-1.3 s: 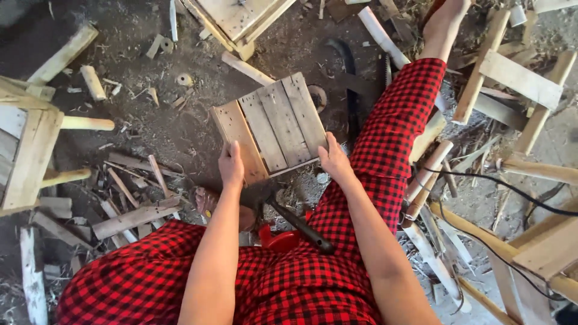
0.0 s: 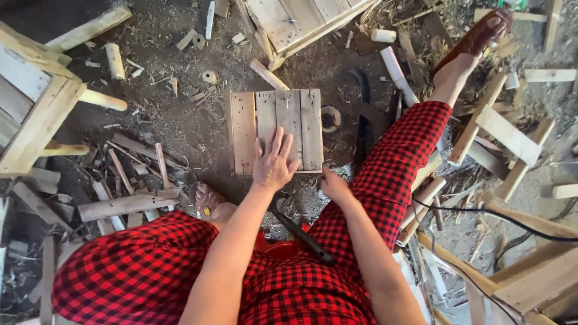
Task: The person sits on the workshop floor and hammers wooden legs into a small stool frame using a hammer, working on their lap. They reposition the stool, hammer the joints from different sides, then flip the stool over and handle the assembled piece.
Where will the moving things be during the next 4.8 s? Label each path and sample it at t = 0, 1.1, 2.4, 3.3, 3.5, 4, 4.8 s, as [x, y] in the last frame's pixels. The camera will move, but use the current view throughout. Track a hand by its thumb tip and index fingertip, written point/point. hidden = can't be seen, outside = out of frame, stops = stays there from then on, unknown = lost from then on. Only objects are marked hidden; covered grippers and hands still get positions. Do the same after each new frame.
small wooden stool: [275, 132] [271, 125] [271, 125] [278, 135] [276, 141] [287, 156] [257, 161]
left hand: [297, 159]/[290, 135] [244, 206]/[240, 188] [246, 150]/[223, 134] [247, 143]/[235, 144] [245, 149]/[235, 150] [238, 173]/[250, 163] [257, 182]/[248, 161]
right hand: [322, 181]/[322, 168] [311, 181]/[309, 175] [326, 152]/[330, 136] [316, 147]/[319, 132] [324, 138]/[319, 130] [337, 140]/[320, 134] [324, 151]/[316, 149]

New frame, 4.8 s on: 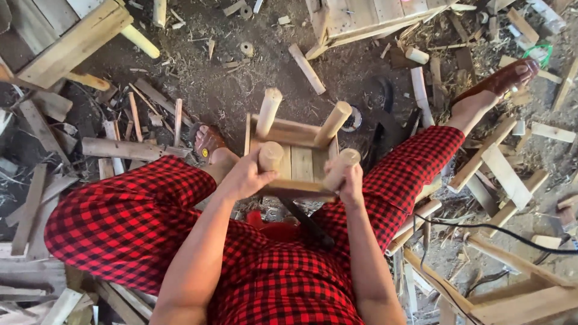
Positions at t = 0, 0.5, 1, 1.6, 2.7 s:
small wooden stool: [294, 155] [290, 136] [296, 130] [296, 122] [301, 132]
left hand: [281, 176]/[276, 152] [273, 169]/[270, 154] [238, 132]/[234, 112] [283, 108]/[283, 95] [271, 143]/[269, 133]
right hand: [350, 163]/[340, 159] [329, 159]/[322, 155] [330, 152]/[324, 148] [327, 123]/[325, 113] [317, 157]/[312, 150]

